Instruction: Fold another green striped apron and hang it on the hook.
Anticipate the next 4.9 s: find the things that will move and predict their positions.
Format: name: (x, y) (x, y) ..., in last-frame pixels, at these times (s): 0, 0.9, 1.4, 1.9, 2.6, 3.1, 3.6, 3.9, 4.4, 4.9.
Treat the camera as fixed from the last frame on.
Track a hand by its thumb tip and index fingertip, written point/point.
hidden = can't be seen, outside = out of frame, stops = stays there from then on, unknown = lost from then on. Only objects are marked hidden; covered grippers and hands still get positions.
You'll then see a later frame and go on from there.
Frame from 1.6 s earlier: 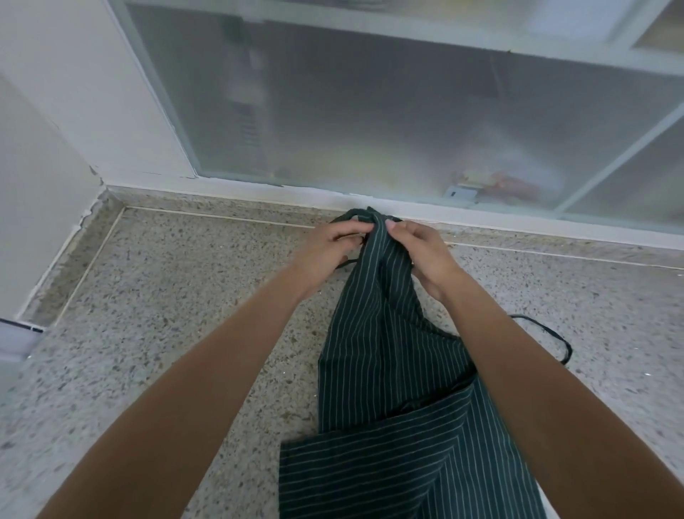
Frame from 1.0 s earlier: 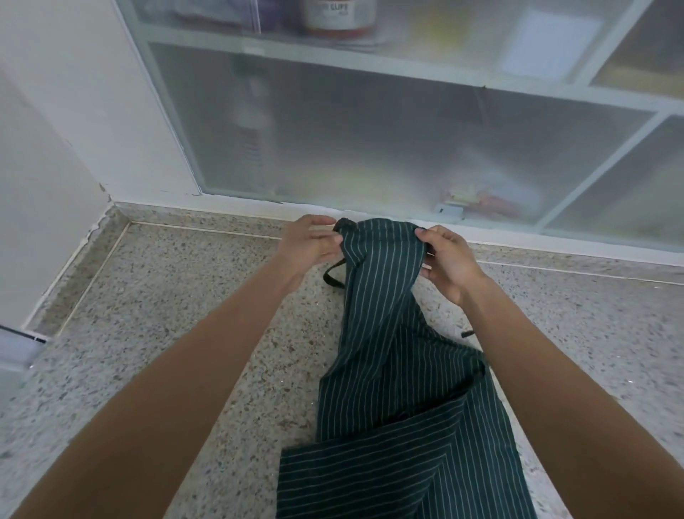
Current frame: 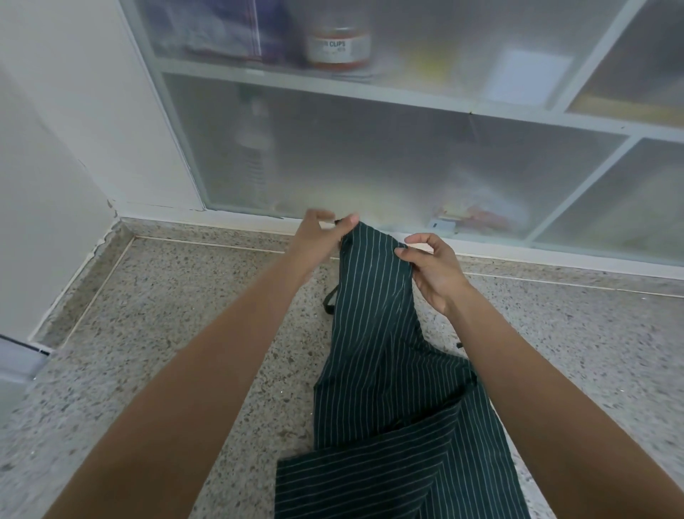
green striped apron: (391, 423) (386, 417) (382, 422) (378, 419) (382, 417) (386, 419) (392, 417) (393, 414) (401, 414) (415, 420)
left hand: (362, 216)/(340, 217) (335, 214)/(326, 209) (312, 302)/(314, 308) (331, 296)/(323, 294) (344, 277)/(326, 272) (344, 315)/(322, 319) (350, 329)/(333, 334) (372, 353)/(376, 317) (405, 400)/(405, 346) (412, 416)/(396, 407)
right hand: (395, 254)/(403, 240) (393, 239)/(385, 214) (382, 321)/(378, 319) (379, 309)/(381, 314) (384, 310)/(388, 317) (385, 334)/(393, 334) (425, 342)/(436, 340) (455, 376)/(482, 367) (490, 378)/(485, 380) (493, 403)/(491, 382)

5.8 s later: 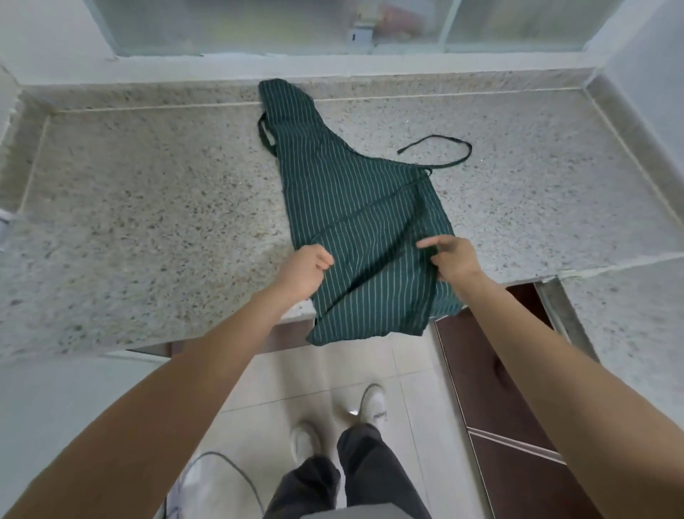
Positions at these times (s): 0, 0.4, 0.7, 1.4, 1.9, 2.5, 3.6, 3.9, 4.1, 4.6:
green striped apron: (358, 214) (359, 226) (365, 224) (368, 215) (380, 215) (378, 215) (377, 216) (373, 213) (368, 211) (368, 209)
left hand: (312, 268)/(332, 263) (331, 295)/(328, 269) (340, 309)/(327, 265) (374, 287)/(364, 242) (362, 255)/(321, 234) (337, 250)/(314, 255) (322, 248)/(303, 252) (310, 227)/(299, 236) (315, 222)/(300, 226) (322, 204)/(323, 180)
right hand: (440, 259)/(418, 247) (439, 302)/(452, 278) (478, 296)/(468, 283) (430, 252)/(435, 259) (467, 242)/(461, 248) (469, 258)/(466, 255) (458, 233)/(456, 242) (442, 212)/(445, 218) (436, 207)/(438, 210) (414, 201)/(413, 188)

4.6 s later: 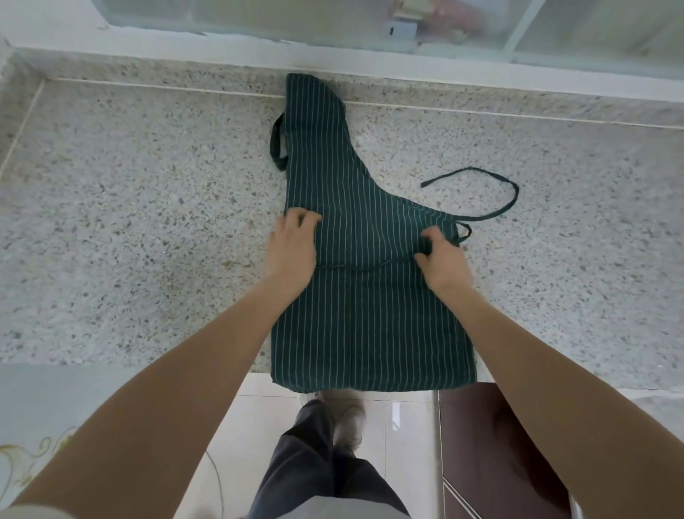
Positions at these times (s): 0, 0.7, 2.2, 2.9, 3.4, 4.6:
green striped apron: (361, 255) (367, 250) (363, 251) (369, 256) (370, 266) (367, 283)
left hand: (305, 242)/(313, 212) (347, 273)/(349, 205) (347, 271)/(346, 200) (350, 257)/(371, 218) (393, 351)/(390, 309) (316, 356)/(289, 330)
right hand: (421, 255)/(425, 236) (528, 209)/(539, 180) (528, 244)/(534, 198) (517, 273)/(526, 269) (449, 349)/(467, 360) (470, 357)/(475, 351)

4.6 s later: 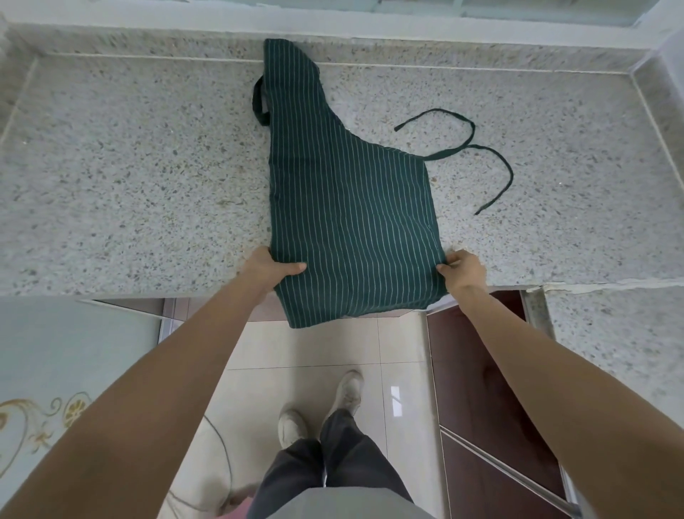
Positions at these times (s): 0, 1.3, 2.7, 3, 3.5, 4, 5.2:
green striped apron: (347, 203) (345, 238) (359, 267) (360, 249) (348, 167) (333, 103) (333, 119)
left hand: (306, 266)/(281, 253) (299, 335)/(295, 317) (268, 346)/(289, 341) (255, 307)/(274, 270) (233, 71)/(226, 73) outside (271, 52)/(251, 58)
right hand: (442, 263)/(447, 261) (430, 338)/(428, 339) (461, 345)/(455, 333) (487, 286)/(472, 276) (451, 96)/(451, 92) (423, 23)/(420, 17) (327, 106)/(335, 73)

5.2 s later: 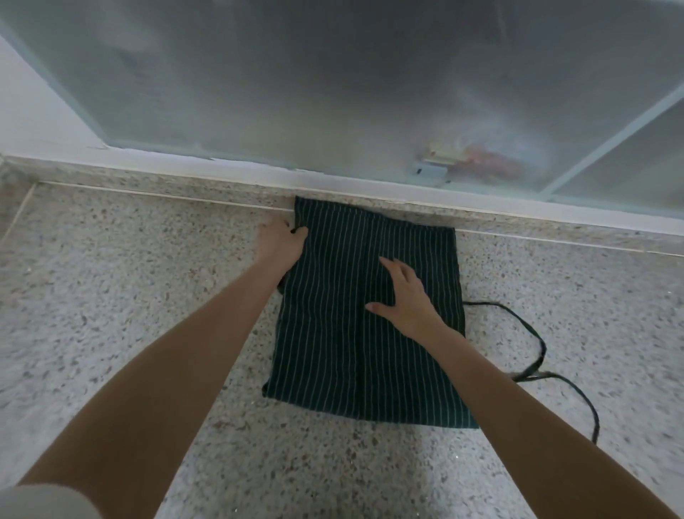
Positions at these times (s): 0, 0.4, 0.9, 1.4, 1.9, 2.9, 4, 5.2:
green striped apron: (372, 316) (370, 315) (368, 326) (366, 325) (363, 325) (357, 343) (348, 342) (345, 349)
left hand: (306, 225)/(281, 220) (298, 294)/(282, 297) (292, 379)/(284, 371) (285, 361)/(266, 345) (313, 232)/(294, 241) (304, 243)/(321, 217) (293, 238)/(304, 233) (274, 246)/(281, 225)
right hand: (367, 303)/(382, 254) (355, 344)/(372, 288) (347, 399)/(367, 325) (340, 406)/(365, 325) (345, 328)/(358, 273) (358, 276)/(346, 242) (357, 264)/(322, 228) (342, 266)/(342, 249)

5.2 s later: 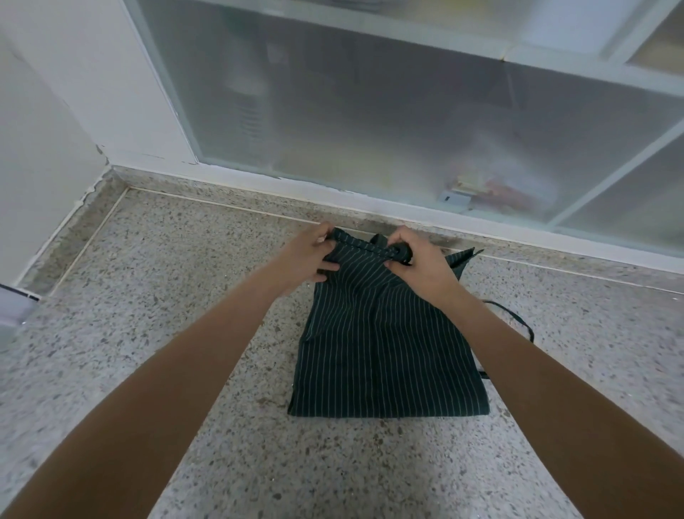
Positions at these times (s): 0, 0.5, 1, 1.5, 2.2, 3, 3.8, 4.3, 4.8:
green striped apron: (385, 332) (384, 357) (390, 367) (390, 370) (391, 382) (379, 380) (382, 380) (379, 378) (378, 376)
left hand: (336, 241)/(339, 228) (308, 287)/(337, 317) (335, 351)/(327, 317) (330, 394)/(303, 321) (323, 408)/(308, 336) (299, 374)/(310, 325) (304, 378)/(303, 325) (299, 334)/(283, 331) (312, 339)/(304, 312)
right hand: (385, 264)/(387, 250) (386, 297)/(370, 277) (357, 409)/(343, 349) (348, 368)/(371, 332) (418, 457)/(448, 415) (444, 360)/(446, 369) (366, 409)/(368, 336) (379, 417)/(380, 330) (380, 418)/(368, 337)

